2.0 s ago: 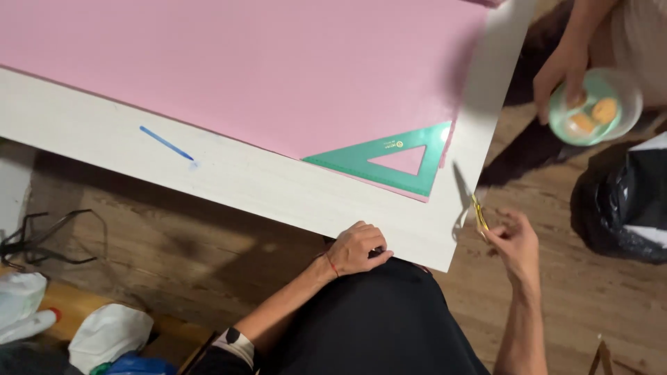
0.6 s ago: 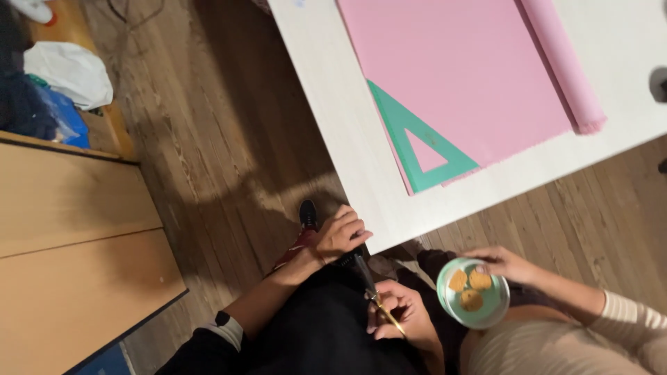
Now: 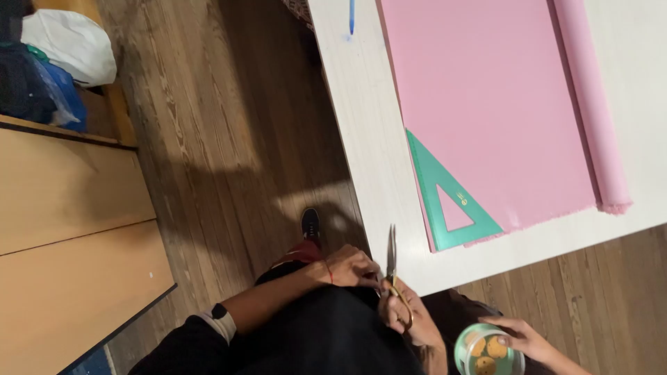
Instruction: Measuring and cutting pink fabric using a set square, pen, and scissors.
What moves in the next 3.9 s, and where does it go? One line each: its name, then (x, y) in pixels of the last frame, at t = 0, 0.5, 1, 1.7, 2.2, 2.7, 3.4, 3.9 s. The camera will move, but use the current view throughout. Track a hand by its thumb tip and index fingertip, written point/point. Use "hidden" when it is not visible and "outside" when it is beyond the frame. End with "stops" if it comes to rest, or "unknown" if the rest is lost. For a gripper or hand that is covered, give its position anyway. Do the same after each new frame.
gold-handled scissors: (394, 283) (419, 180) (414, 312) (443, 285) (444, 270) (498, 241) (539, 248) (530, 247)
left hand: (381, 288)/(371, 276) (378, 289)/(368, 280) (379, 281)/(372, 282) (395, 244)/(390, 250) (401, 241)/(396, 254) (408, 241)/(394, 216) (413, 236)/(403, 187) (415, 238)/(404, 186)
right hand: (394, 303)/(382, 293) (403, 198)/(405, 189) (422, 330)/(398, 324) (450, 307)/(433, 301) (441, 288)/(428, 278) (488, 263)/(486, 238) (526, 264)/(524, 247) (518, 262)/(516, 245)

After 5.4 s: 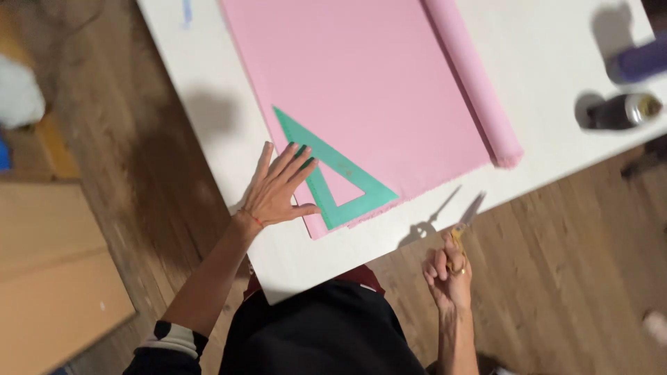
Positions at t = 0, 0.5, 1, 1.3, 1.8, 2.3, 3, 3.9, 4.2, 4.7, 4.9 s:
gold-handled scissors: (460, 231) (394, 261) (361, 266) (366, 264) (369, 274) (371, 274) (361, 214) (375, 267) (378, 267) (380, 273) (382, 272)
green set square: (335, 178) (363, 170) (359, 167) (353, 169) (419, 107) (397, 118) (369, 131) (357, 130) (369, 136) (359, 122) (364, 124)
pink fabric: (365, 89) (365, 89) (365, 89) (365, 89) outside outside outside stops
left hand: (320, 213)/(313, 160) (333, 187)/(353, 145) (328, 184)/(352, 143) (331, 224)/(353, 210) (374, 78)/(372, 84) (357, 73)/(357, 79) (354, 152)/(378, 143) (333, 179)/(356, 162) (345, 170)/(372, 155) (307, 121)/(313, 74) (334, 143)/(367, 96)
right hand: (451, 239)/(441, 233) (389, 270)/(375, 260) (346, 269)/(338, 263) (358, 266)/(346, 258) (361, 279)/(351, 265) (364, 278)/(353, 267) (354, 214)/(342, 206) (373, 273)/(360, 262) (374, 273)/(362, 261) (377, 278)/(366, 268) (380, 277)/(368, 268)

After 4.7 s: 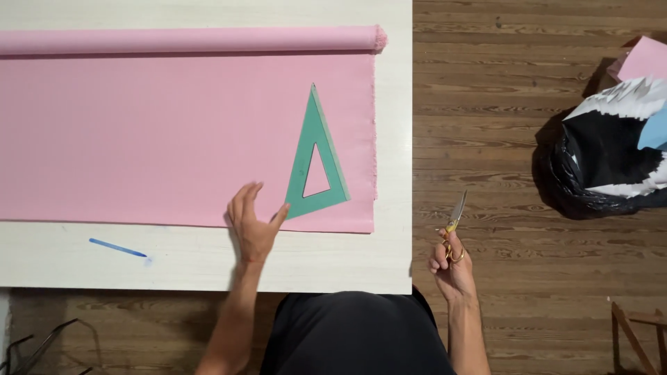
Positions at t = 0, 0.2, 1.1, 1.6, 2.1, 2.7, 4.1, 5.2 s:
gold-handled scissors: (451, 226) (451, 225) (450, 225) (452, 229) (451, 225) (437, 222) (412, 224) (411, 221)
green set square: (316, 167) (320, 164) (343, 179) stops
left hand: (290, 207)/(256, 182) (319, 198)/(299, 149) (336, 229)/(348, 165) (339, 225)/(349, 164) (339, 225)/(346, 163) stops
right hand: (454, 232)/(439, 235) (454, 229)/(440, 233) (456, 228)/(440, 231) (459, 232)/(443, 233) (456, 229)/(439, 231) (444, 232)/(425, 233) (409, 237)/(400, 227) (407, 234)/(398, 226)

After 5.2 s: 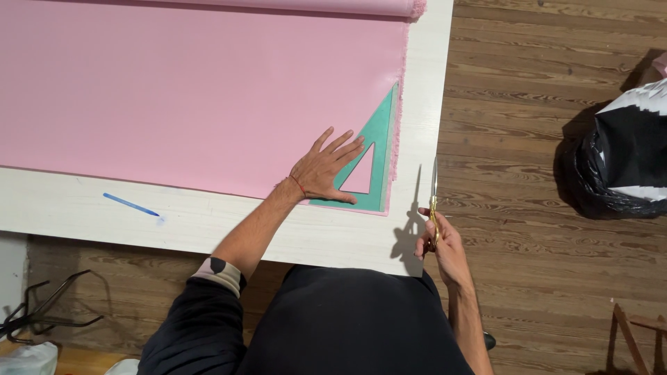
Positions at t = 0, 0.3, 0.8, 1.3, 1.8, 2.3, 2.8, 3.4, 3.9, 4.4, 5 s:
gold-handled scissors: (434, 206) (434, 206) (434, 206) (432, 204) (368, 208) (143, 256) (32, 223) (117, 77) (131, 111) stops
green set square: (363, 166) (363, 165) (361, 165) (359, 165) (349, 154) stops
blue pen: (131, 204) (131, 204) (131, 204) (131, 204) (131, 204) (131, 204) (119, 176) (394, 204) (409, 141) (395, 98) (384, 208)
left hand: (355, 207)/(362, 147) (355, 207)/(362, 147) (353, 208)/(358, 147) (351, 208)/(357, 146) (351, 208)/(351, 168) (151, 244)/(155, 239) (50, 213)/(25, 204) (184, 101)/(149, 66) (361, 170)/(367, 114) (365, 164)/(371, 109) (366, 161)/(371, 105)
right hand: (429, 220)/(418, 211) (429, 220)/(418, 212) (430, 220)/(419, 211) (428, 219)/(417, 211) (359, 221)/(364, 196) (182, 259)/(173, 256) (152, 191)/(160, 184) (376, 207)/(378, 204) (404, 134)/(408, 132) (389, 95)/(394, 95) (375, 205)/(380, 202)

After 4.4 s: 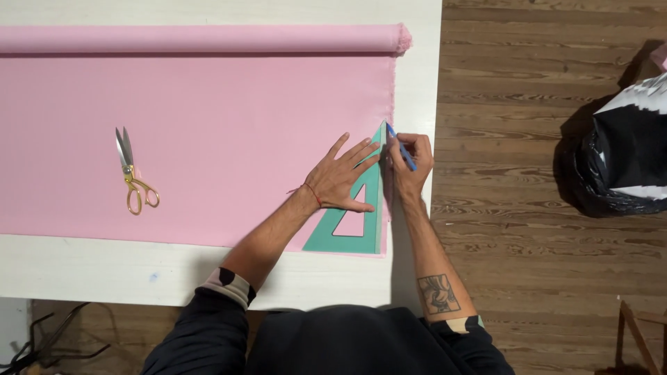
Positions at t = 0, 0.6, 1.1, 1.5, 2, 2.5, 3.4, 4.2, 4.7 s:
green set square: (355, 207) (355, 207) (355, 207) (355, 207) (355, 207) (355, 207) (355, 207) (314, 204) (293, 235)
blue pen: (401, 147) (396, 271) (401, 290) (395, 298) (334, 294) (319, 297) (429, 286) (499, 338) (501, 302)
left hand: (374, 213)/(376, 154) (374, 209)/(376, 149) (375, 209)/(377, 148) (385, 211)/(384, 151) (379, 213)/(381, 153) (380, 210)/(381, 151) (379, 207)/(378, 147) (334, 201)/(326, 157) (300, 251)/(287, 228)
right hand: (395, 140)/(400, 139) (387, 256)/(392, 253) (393, 269)/(399, 268) (393, 269)/(398, 278) (340, 270)/(342, 281) (327, 275)/(333, 279) (432, 264)/(437, 267) (497, 304)/(503, 311) (489, 269)/(498, 268)

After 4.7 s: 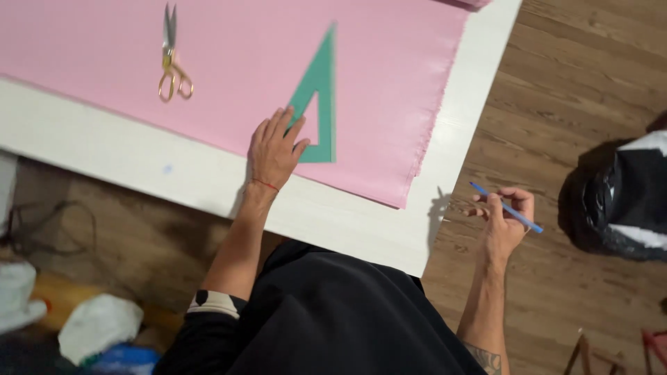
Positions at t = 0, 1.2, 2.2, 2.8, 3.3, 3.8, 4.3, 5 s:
green set square: (315, 115) (365, 146) (406, 170) (391, 78) (390, 96) stops
blue pen: (507, 207) (397, 184) (463, 191) (441, 42) (437, 62) stops
left hand: (312, 146)/(304, 121) (356, 192)/(348, 182) (354, 200)/(349, 198) (406, 146)/(387, 139) (437, 146)/(407, 132) (430, 143)/(409, 136) (423, 141)/(409, 136) (421, 139)/(402, 129)
right hand: (494, 195)/(503, 194) (375, 208)/(368, 175) (463, 192)/(438, 173) (438, 64)/(420, 52) (441, 83)/(412, 69) stops

